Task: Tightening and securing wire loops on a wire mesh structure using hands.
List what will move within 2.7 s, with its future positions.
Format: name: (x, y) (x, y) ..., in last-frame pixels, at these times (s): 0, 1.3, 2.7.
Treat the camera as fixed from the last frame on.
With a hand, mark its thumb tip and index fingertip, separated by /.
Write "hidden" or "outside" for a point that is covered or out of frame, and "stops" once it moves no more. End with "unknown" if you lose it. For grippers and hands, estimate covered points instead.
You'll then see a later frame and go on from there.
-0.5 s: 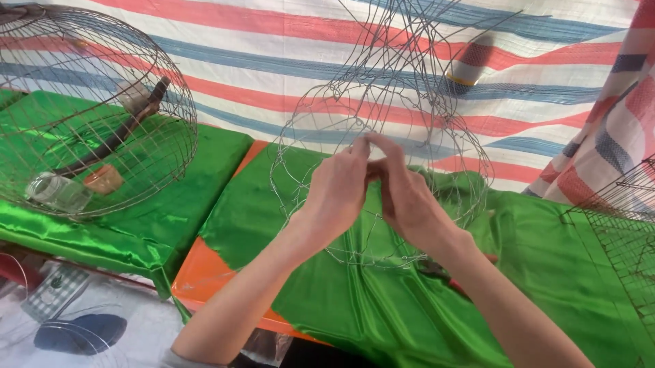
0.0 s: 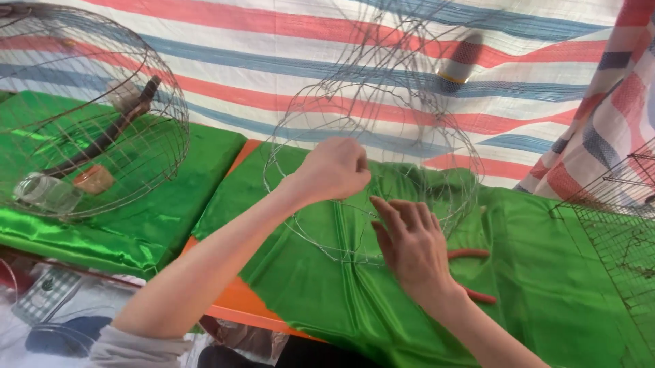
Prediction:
left hand: (360, 175)/(352, 190) (346, 175)/(358, 170) (372, 171)/(372, 167)
right hand: (376, 223)/(372, 203) (343, 204)/(349, 216) (348, 212)/(349, 219)

